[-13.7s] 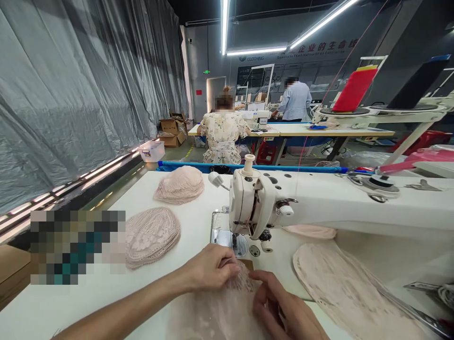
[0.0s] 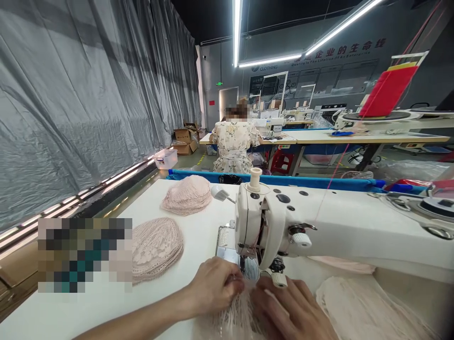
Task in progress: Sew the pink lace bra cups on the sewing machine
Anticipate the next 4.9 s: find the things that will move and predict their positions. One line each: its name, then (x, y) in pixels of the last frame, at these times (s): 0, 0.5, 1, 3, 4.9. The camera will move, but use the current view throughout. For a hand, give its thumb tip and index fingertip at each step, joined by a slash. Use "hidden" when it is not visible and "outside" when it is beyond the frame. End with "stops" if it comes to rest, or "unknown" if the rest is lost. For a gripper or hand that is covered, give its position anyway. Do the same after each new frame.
pink lace bra cup: (234, 316) (241, 312) (237, 297) (229, 275) (226, 255)
left hand: (239, 283)/(243, 289) (239, 292)/(240, 295) (239, 270)/(236, 274) (243, 302)/(241, 317) (247, 301)/(242, 283)

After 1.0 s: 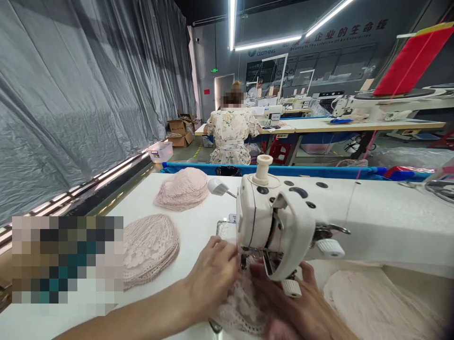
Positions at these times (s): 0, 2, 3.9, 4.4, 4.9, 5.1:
pink lace bra cup: (240, 300) (230, 276) (226, 254) (223, 236) (220, 237) (211, 279)
left hand: (241, 270)/(237, 274) (247, 307)/(245, 323) (251, 304)/(244, 284) (239, 283)/(238, 260) (232, 271)/(225, 247) outside/(220, 329)
right hand: (260, 320)/(253, 279) (274, 333)/(256, 307) unknown

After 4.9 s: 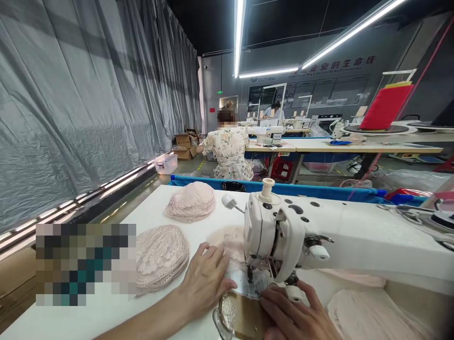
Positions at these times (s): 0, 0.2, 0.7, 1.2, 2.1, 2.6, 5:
pink lace bra cup: (227, 249) (219, 289) outside hidden hidden hidden (201, 303)
left hand: (238, 283)/(232, 260) outside/(228, 339) outside unknown
right hand: (269, 325)/(260, 302) outside unknown

